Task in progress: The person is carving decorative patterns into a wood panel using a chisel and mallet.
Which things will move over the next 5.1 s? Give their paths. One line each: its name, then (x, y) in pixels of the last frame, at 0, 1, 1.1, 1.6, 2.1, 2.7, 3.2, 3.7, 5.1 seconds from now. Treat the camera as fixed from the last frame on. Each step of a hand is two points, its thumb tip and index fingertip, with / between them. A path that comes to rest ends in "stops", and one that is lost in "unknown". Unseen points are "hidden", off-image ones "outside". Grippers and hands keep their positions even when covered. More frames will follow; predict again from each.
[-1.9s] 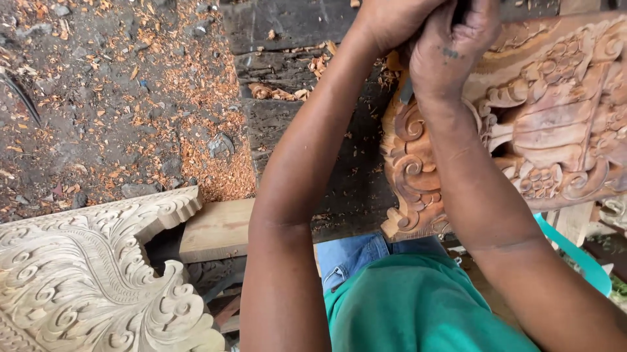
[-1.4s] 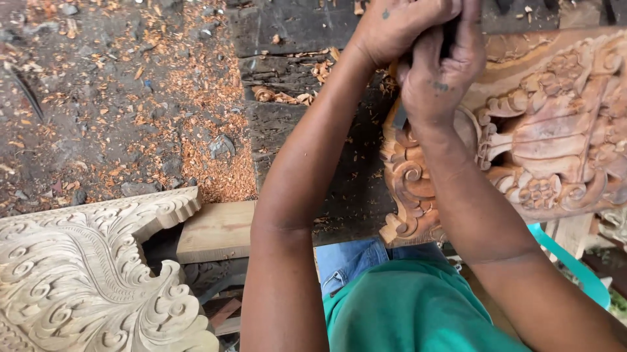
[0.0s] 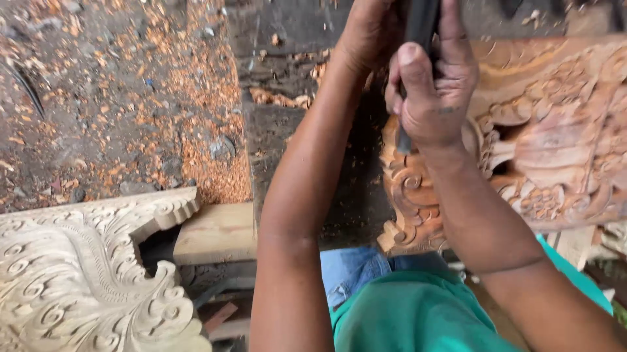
black-handled chisel: (415, 54) outside outside outside (538, 130) (481, 99) (468, 80) (453, 56) (473, 81)
left hand: outside (387, 268)/(383, 258) (403, 272)/(400, 261) (472, 168)/(468, 158) (518, 145)/(529, 111) (505, 111)/(498, 40) (496, 86)/(462, 43) (479, 64)/(446, 36) (515, 87)/(486, 36)
right hand: (410, 53)/outside outside outside outside (569, 131)/(578, 104) (518, 104)/(486, 87) (517, 63)/(471, 61) (500, 23)/(451, 40) (502, 80)/(464, 74)

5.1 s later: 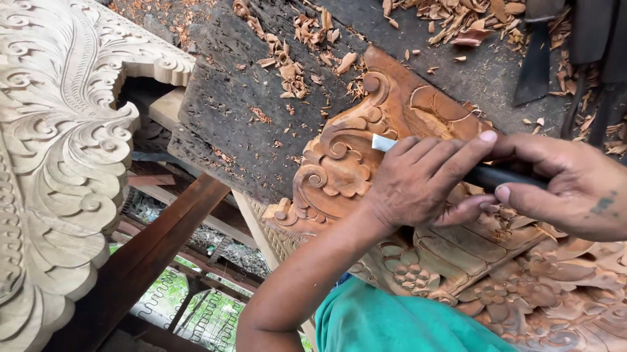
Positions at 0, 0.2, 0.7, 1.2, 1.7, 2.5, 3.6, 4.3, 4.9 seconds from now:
black-handled chisel: (470, 171) (461, 174) (469, 161) (466, 148) (476, 145) (518, 258) outside hidden hidden
left hand: (488, 204)/(489, 133) (486, 202)/(492, 142) (493, 208)/(491, 136) (498, 211)/(487, 130) (508, 212)/(475, 117) (488, 267)/(507, 249) outside outside outside
right hand: (505, 195)/(484, 163) (495, 200)/(483, 170) (515, 172)/(483, 155) (513, 143)/(474, 142) (524, 143)/(481, 134) (554, 283)/(531, 225) outside (626, 189)/outside outside

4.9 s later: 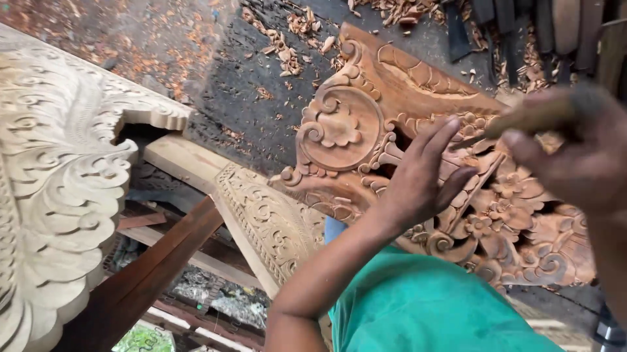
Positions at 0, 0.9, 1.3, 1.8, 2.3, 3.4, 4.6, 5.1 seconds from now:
narrow chisel with olive-brown wooden handle: (519, 122) (433, 140) (430, 137) (433, 128) (434, 107) (436, 106) (428, 101) (482, 41)
left hand: (473, 166)/(461, 119) (444, 146)/(438, 120) (447, 142)/(436, 118) (448, 139)/(439, 103) (453, 127)/(435, 79) (456, 122)/(443, 64) (448, 123)/(436, 59) (510, 59)/(467, 5)
right hand: (508, 134)/(515, 124) (450, 168)/(447, 146) (449, 161)/(447, 139) (453, 149)/(448, 130) (457, 123)/(448, 102) (465, 116)/(446, 103) (457, 101)/(436, 96) (518, 26)/(496, 35)

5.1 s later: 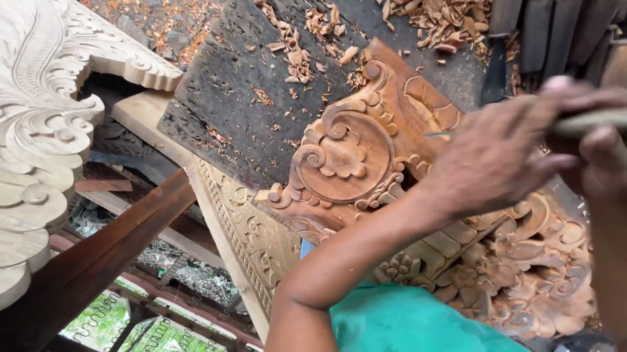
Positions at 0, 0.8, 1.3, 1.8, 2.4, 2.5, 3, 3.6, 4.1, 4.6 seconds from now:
narrow chisel with olive-brown wooden handle: (544, 127) (453, 53) (462, 51) (461, 68) (452, 69) (459, 69) (461, 68) (461, 94) (470, 112) (469, 106)
left hand: (570, 166)/(550, 93) (283, 183)/(250, 156) (285, 175)/(262, 153) (284, 176)/(269, 157) (282, 173)/(269, 156) (282, 173)/(269, 157) (281, 175)/(270, 160) (278, 182)/(268, 168) stops
right hand: (593, 123)/(559, 115) (535, 3)/(466, 44) (537, 3)/(478, 32) (535, 18)/(481, 43) (516, 21)/(478, 41) (525, 28)/(483, 43) (523, 32)/(474, 44) (527, 61)/(478, 69) (519, 92)/(477, 81) (538, 65)/(509, 53)

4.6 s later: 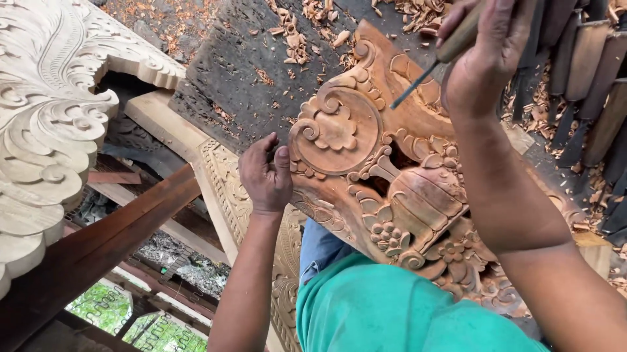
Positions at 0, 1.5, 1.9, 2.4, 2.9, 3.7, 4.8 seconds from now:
narrow chisel with olive-brown wooden handle: (449, 51) (462, 125) (454, 113) (436, 156) (451, 172) (462, 194) (521, 116)
left hand: (285, 147)/(274, 136) (470, 137)/(473, 86) (457, 121)/(454, 75) (444, 146)/(461, 112) (455, 185)/(469, 151) (459, 208)/(466, 184) (446, 176)/(455, 134)
right hand: (501, 2)/outside (491, 139)/(480, 120) (493, 122)/(487, 116) (446, 180)/(446, 160) (471, 205)/(471, 181) (531, 219)/(507, 206) (529, 117)/(566, 90)

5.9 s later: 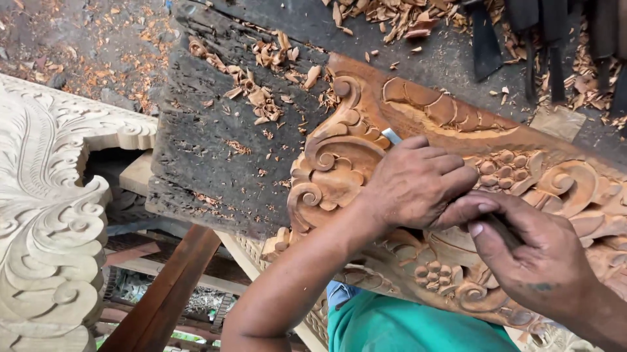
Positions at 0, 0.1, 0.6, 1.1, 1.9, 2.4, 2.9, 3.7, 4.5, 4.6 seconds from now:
narrow chisel with olive-brown wooden handle: (462, 196) (461, 194) (464, 189) (463, 193) (471, 182) (468, 167) (445, 224) (440, 169) (451, 110) (454, 133)
left hand: (487, 206)/(460, 188) (490, 203)/(461, 185) (494, 192)/(466, 179) (487, 190)/(461, 180) (487, 203)/(466, 159) (494, 201)/(467, 157) (464, 236)/(441, 203) (472, 205)/(458, 147) (438, 134)/(422, 96) (435, 145)/(420, 112)
right hand: (476, 228)/(465, 206) (477, 227)/(468, 199) (481, 216)/(468, 192) (477, 217)/(468, 194) (545, 203)/(512, 171) (603, 172)/(564, 153) (486, 253)/(473, 224) (478, 179)/(457, 156) (506, 24)/(482, 28) (493, 59)/(469, 50)

